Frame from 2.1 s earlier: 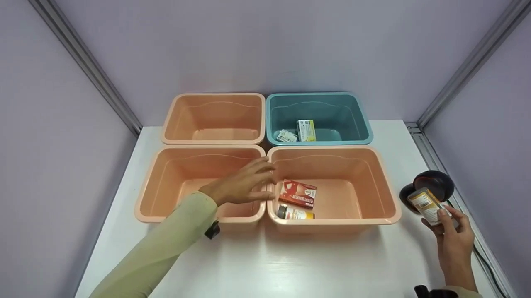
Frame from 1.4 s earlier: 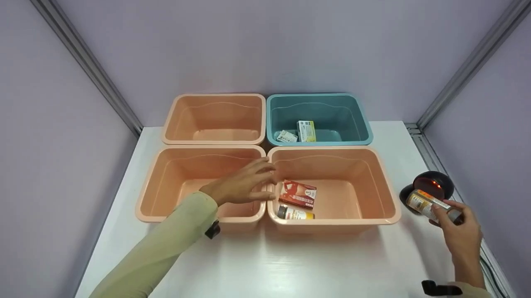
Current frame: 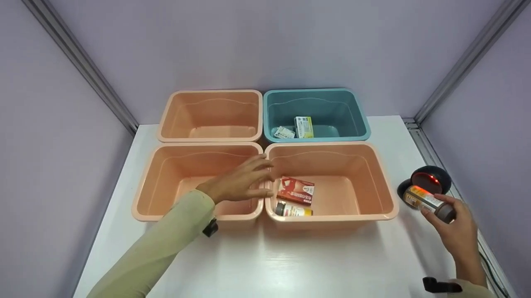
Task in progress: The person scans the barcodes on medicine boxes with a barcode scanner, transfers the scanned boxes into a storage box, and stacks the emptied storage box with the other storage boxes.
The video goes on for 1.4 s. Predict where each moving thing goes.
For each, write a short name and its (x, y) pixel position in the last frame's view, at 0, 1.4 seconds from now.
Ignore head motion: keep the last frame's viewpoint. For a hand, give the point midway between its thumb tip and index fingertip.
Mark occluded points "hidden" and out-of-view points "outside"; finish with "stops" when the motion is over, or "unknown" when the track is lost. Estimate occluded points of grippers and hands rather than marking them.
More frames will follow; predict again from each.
white and yellow medicine bottle with gray cap: (428, 203) (385, 127)
right hand: (428, 200) (385, 124)

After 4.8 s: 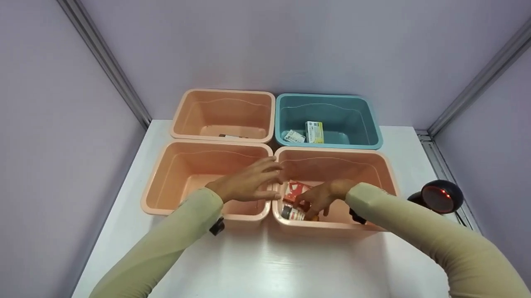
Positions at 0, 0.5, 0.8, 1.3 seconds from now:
white and yellow medicine bottle with gray cap: (299, 214) (298, 214) (303, 193) (323, 163)
right hand: (301, 214) (304, 214) (308, 189) (327, 163)

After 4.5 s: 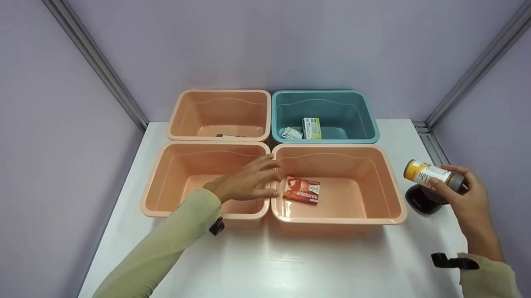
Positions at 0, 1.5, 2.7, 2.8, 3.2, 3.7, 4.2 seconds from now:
white and yellow medicine bottle with gray cap: (434, 177) (431, 210) (433, 199) (431, 200) (430, 200) (418, 149) (344, 115)
right hand: (433, 174) (431, 205) (438, 189) (436, 189) (434, 189) (422, 139) (344, 105)

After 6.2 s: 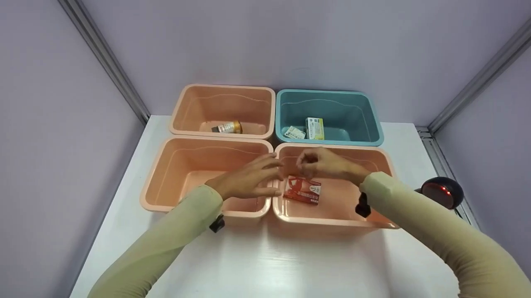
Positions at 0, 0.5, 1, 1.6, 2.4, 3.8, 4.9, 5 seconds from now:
red and white medicine box: (303, 190) (303, 190) (303, 195) (313, 159) (391, 154) (442, 183) (419, 214) (417, 216)
right hand: (299, 168) (297, 189) (305, 193) (317, 161) (387, 154) (436, 182) (421, 209) (419, 210)

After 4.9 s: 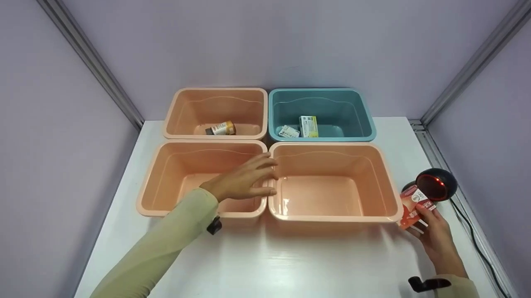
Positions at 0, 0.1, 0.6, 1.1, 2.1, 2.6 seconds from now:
red and white medicine box: (415, 206) (412, 207) (423, 193) (416, 136) (289, 97) (255, 102)
right hand: (417, 201) (415, 202) (428, 188) (424, 130) (296, 90) (263, 97)

